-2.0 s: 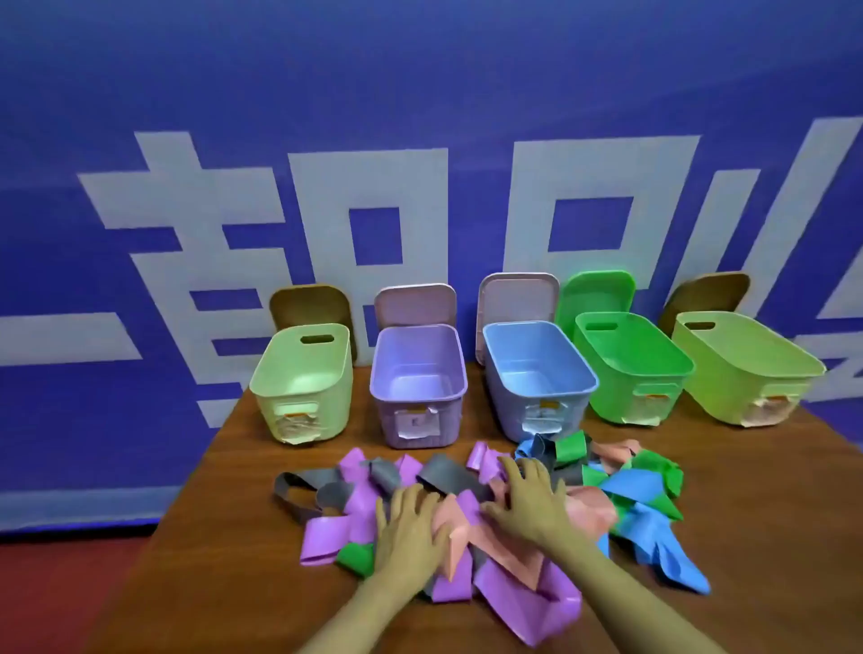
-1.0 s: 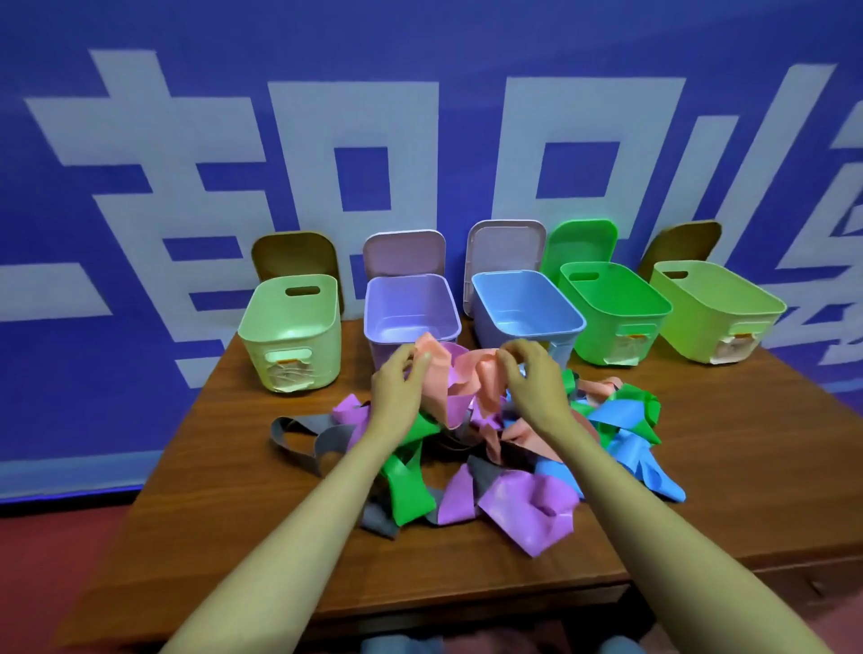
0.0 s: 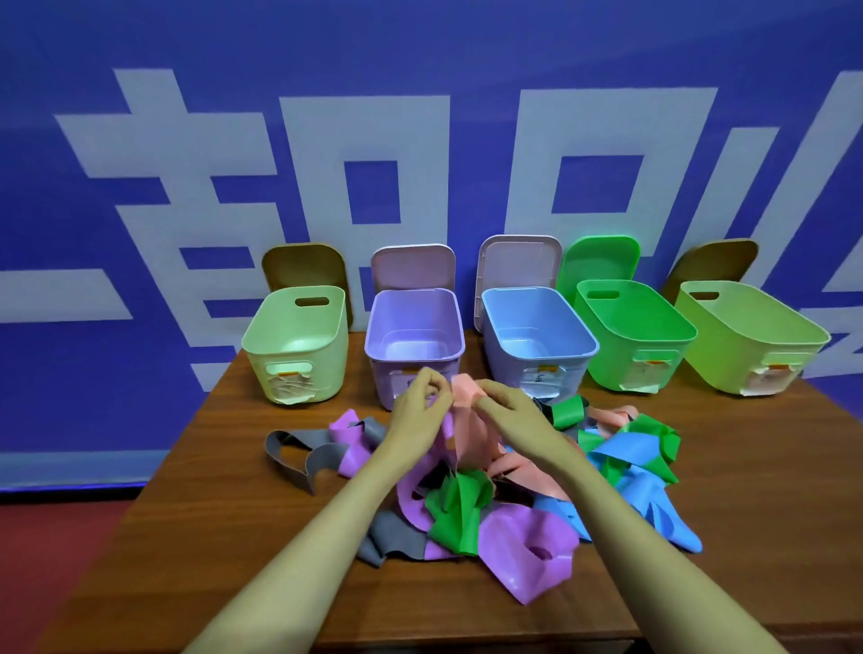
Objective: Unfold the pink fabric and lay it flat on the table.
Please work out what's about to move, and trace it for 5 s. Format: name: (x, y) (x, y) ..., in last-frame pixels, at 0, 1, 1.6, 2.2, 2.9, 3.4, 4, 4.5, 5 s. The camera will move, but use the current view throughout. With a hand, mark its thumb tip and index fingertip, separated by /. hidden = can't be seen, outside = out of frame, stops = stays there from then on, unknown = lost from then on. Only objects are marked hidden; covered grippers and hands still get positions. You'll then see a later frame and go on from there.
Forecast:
pink fabric band: (469, 425) (485, 419) (485, 418) (480, 402) (471, 367) (490, 385) (470, 393) (469, 375) (459, 383)
purple fabric band: (425, 472) (427, 444) (398, 450) (403, 478) (412, 439) (387, 486) stops
left hand: (446, 388)/(447, 395) (433, 394)/(433, 399) (398, 401)/(403, 420) (447, 411)/(451, 401) (379, 407)/(408, 384) (467, 366)/(454, 326) (460, 399)/(459, 352) (413, 336)/(413, 324) (430, 347)/(433, 330)
right hand: (474, 400)/(454, 395) (485, 385)/(497, 403) (528, 375)/(523, 388) (508, 339)/(506, 348) (522, 311)/(512, 315) (484, 354)/(467, 329) (488, 343)/(500, 325) (491, 369)/(489, 337) (507, 366)/(490, 349)

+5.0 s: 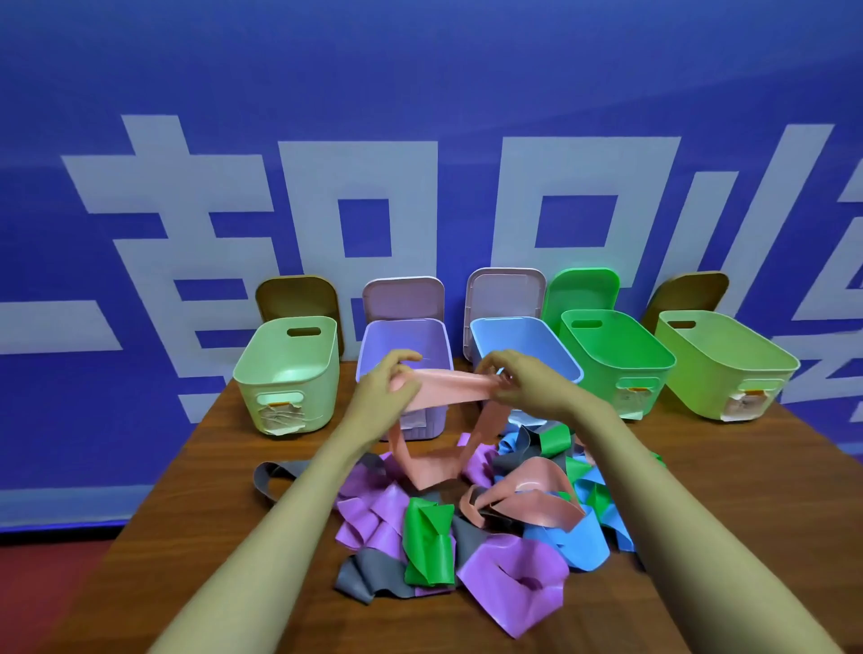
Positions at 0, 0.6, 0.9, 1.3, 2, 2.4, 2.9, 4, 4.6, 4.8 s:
pink fabric band: (448, 411) (452, 427) (450, 427) (438, 400) (480, 440) (481, 443) (453, 448) (439, 403) (485, 549) (525, 593)
left hand: (419, 376)/(423, 359) (397, 371)/(391, 392) (392, 413)/(366, 437) (380, 359)/(395, 371) (464, 416)/(475, 387) (473, 425)/(468, 419) (460, 404)/(454, 378) (409, 462)/(399, 449) (433, 572)/(419, 575) (468, 621)/(462, 624)
right hand: (494, 394)/(478, 378) (483, 392)/(524, 410) (499, 383)/(533, 401) (493, 373)/(522, 394) (479, 390)/(486, 401) (484, 399)/(488, 407) (471, 402)/(474, 402) (516, 324)/(515, 328) (597, 495)/(601, 506) (608, 533)/(615, 541)

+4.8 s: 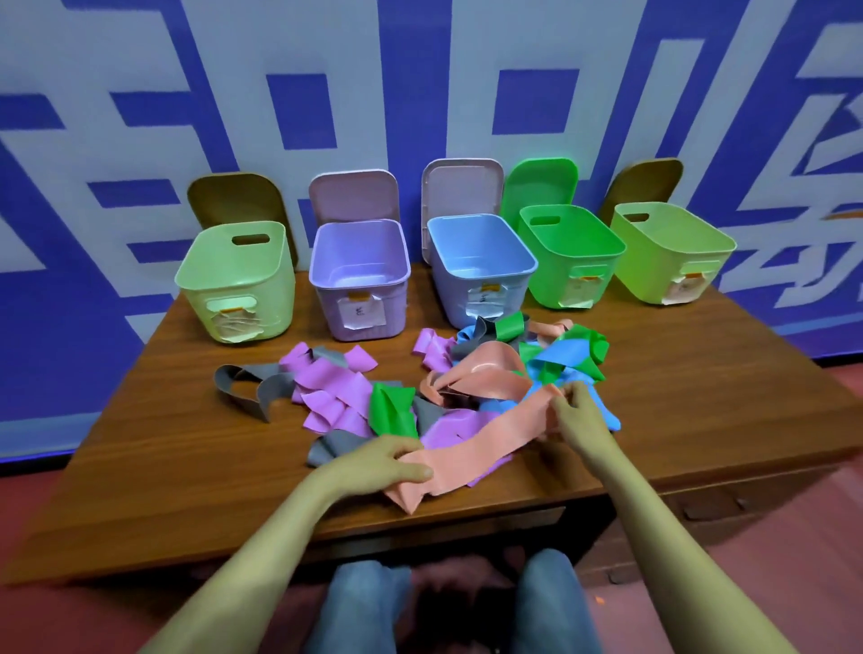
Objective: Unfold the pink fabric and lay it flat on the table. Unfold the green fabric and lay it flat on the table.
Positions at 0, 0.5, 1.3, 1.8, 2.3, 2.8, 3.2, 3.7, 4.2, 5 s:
pink fabric band: (479, 452) (467, 369) (476, 438) (482, 467) (489, 467) (485, 468) (471, 466) stops
green fabric band: (392, 410) (392, 410) (392, 410) (392, 410) (392, 410) (392, 410) (386, 399) (369, 365) (375, 258) (383, 254)
purple fabric band: (337, 399) (337, 399) (337, 399) (337, 399) (337, 399) (337, 399) (337, 399) (336, 391) (332, 332) (351, 340)
left hand: (428, 475)/(422, 477) (447, 398)/(443, 389) (426, 461)/(417, 453) (401, 473)/(393, 457) (404, 474)/(397, 455) (434, 480)/(431, 480) (367, 399)/(371, 386) (353, 397)/(341, 376) (354, 302)/(330, 297) (373, 251)/(377, 254)
right hand: (552, 398)/(558, 403) (493, 340)/(498, 348) (565, 392)/(563, 394) (585, 449)/(587, 446) (593, 452)/(604, 441) (499, 464)/(507, 459) (408, 401)/(407, 372) (388, 343)/(383, 341) (408, 234)/(394, 238) (413, 222)/(412, 222)

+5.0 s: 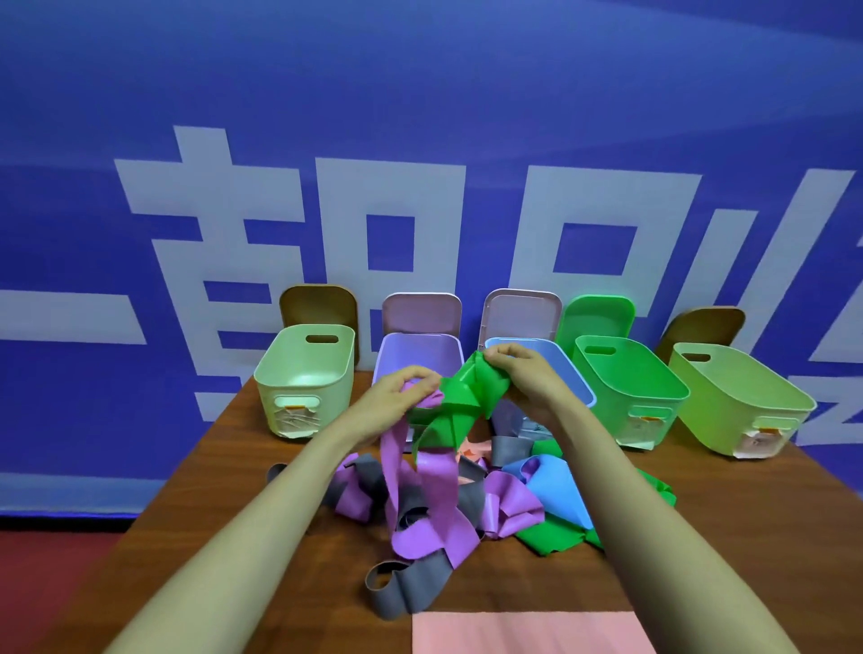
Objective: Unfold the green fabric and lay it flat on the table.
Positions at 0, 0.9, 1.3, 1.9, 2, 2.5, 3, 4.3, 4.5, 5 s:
green fabric band: (462, 399) (429, 401) (427, 410) (427, 411) (432, 415) (430, 418) (432, 431) (462, 429) (469, 404) (463, 405)
purple fabric band: (421, 479) (421, 485) (403, 486) (414, 492) (412, 491) (414, 495) (417, 503) (408, 476) (400, 470) (411, 516)
left hand: (445, 383)/(447, 384) (411, 385)/(410, 401) (405, 391)/(408, 396) (427, 391)/(427, 393) (430, 394)/(429, 396) (420, 389)/(415, 397) (421, 390)/(418, 398) (377, 415)/(382, 412) (363, 420)/(378, 412) (466, 394)/(464, 387)
right hand: (483, 356)/(482, 358) (440, 413)/(448, 386) (448, 407)/(452, 397) (438, 400)/(433, 403) (439, 415)/(443, 400) (432, 404)/(446, 402) (446, 393)/(450, 395) (498, 381)/(491, 372) (502, 359)/(495, 349) (487, 337)/(484, 332)

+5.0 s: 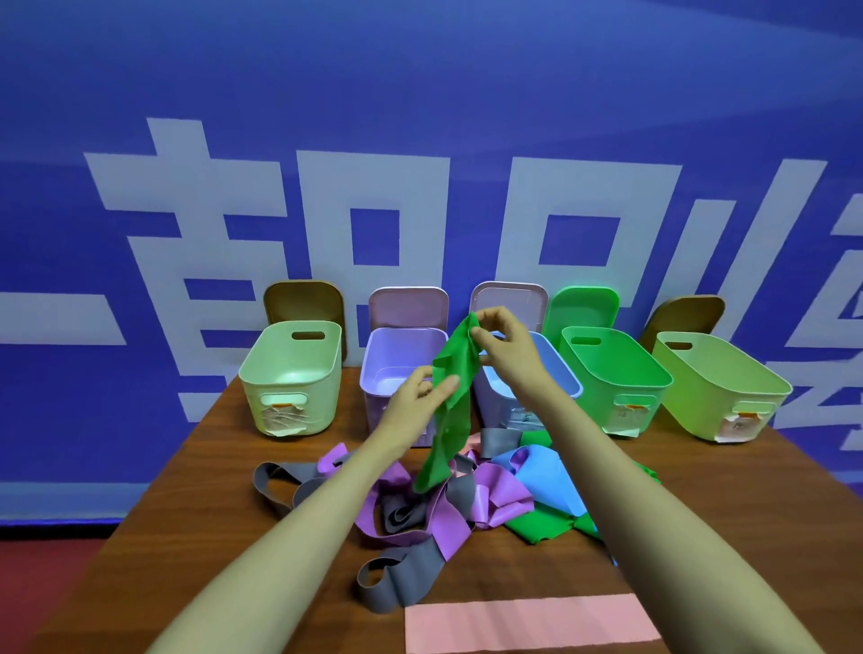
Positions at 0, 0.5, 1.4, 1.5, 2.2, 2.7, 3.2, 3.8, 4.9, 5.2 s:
green fabric band: (452, 398) (427, 412) (453, 417) (459, 426) (462, 424) (468, 385) (418, 416) (310, 469) (485, 449) (487, 435)
left hand: (454, 387)/(452, 380) (448, 381)/(442, 370) (406, 386)/(419, 382) (416, 388)/(426, 382) (459, 376)/(443, 354) (469, 381)/(474, 370) (385, 456)/(383, 452) (299, 475)/(300, 475) (451, 455)/(449, 453) (445, 430)/(445, 425)
right hand: (474, 329)/(471, 325) (480, 307)/(484, 322) (489, 378)/(497, 384) (491, 394)/(493, 395) (468, 368)/(468, 367) (480, 302)/(477, 306) (489, 358)/(490, 362) (369, 476)/(364, 471) (530, 455)/(526, 457) (528, 430)/(528, 429)

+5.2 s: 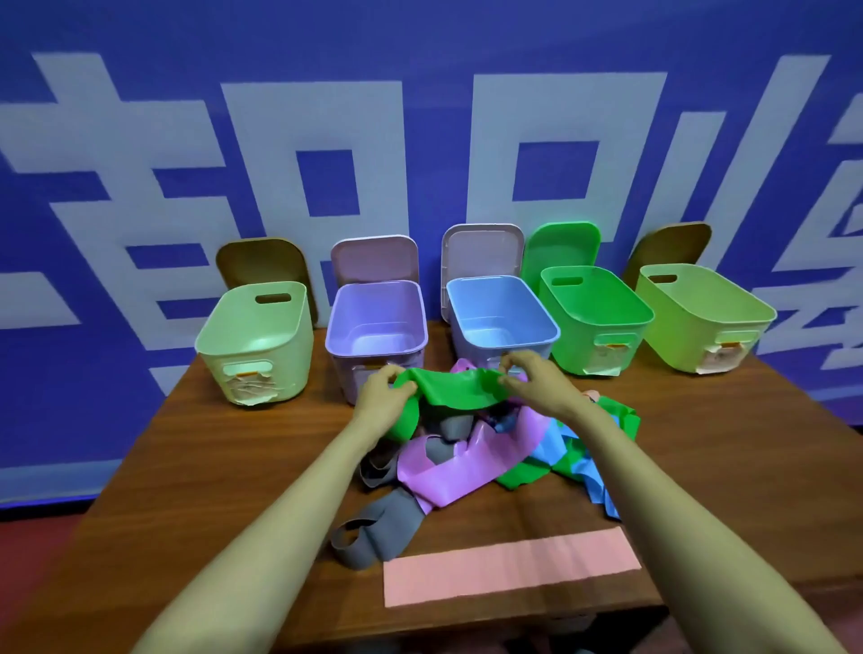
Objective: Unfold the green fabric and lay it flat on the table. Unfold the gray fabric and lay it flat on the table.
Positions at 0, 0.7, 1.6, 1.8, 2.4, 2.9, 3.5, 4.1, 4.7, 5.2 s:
green fabric band: (452, 391) (293, 419) (255, 451) (258, 450) (250, 455) stops
gray fabric band: (438, 432) (438, 432) (438, 432) (438, 432) (422, 439) (421, 382) (442, 355) (436, 354) (452, 376) (442, 386)
second pink fabric band: (428, 400) (428, 400) (428, 400) (428, 400) (428, 400) (428, 400) (428, 400) (444, 390) (438, 411) (471, 445)
left hand: (415, 387)/(414, 382) (267, 476)/(270, 461) (192, 450)/(172, 451) (192, 457)/(174, 449) (315, 453)/(308, 441) (397, 397)/(387, 387) (430, 383)/(426, 377) (418, 346)/(406, 342) (444, 386)/(421, 359) (424, 371)/(422, 369)
right hand: (502, 380)/(501, 378) (401, 344)/(398, 346) (362, 435)/(365, 430) (360, 435)/(364, 430) (379, 464)/(376, 451) (424, 377)/(402, 362) (469, 316)/(461, 296) (462, 358)/(455, 366) (455, 348)/(454, 363) (448, 351)/(456, 360)

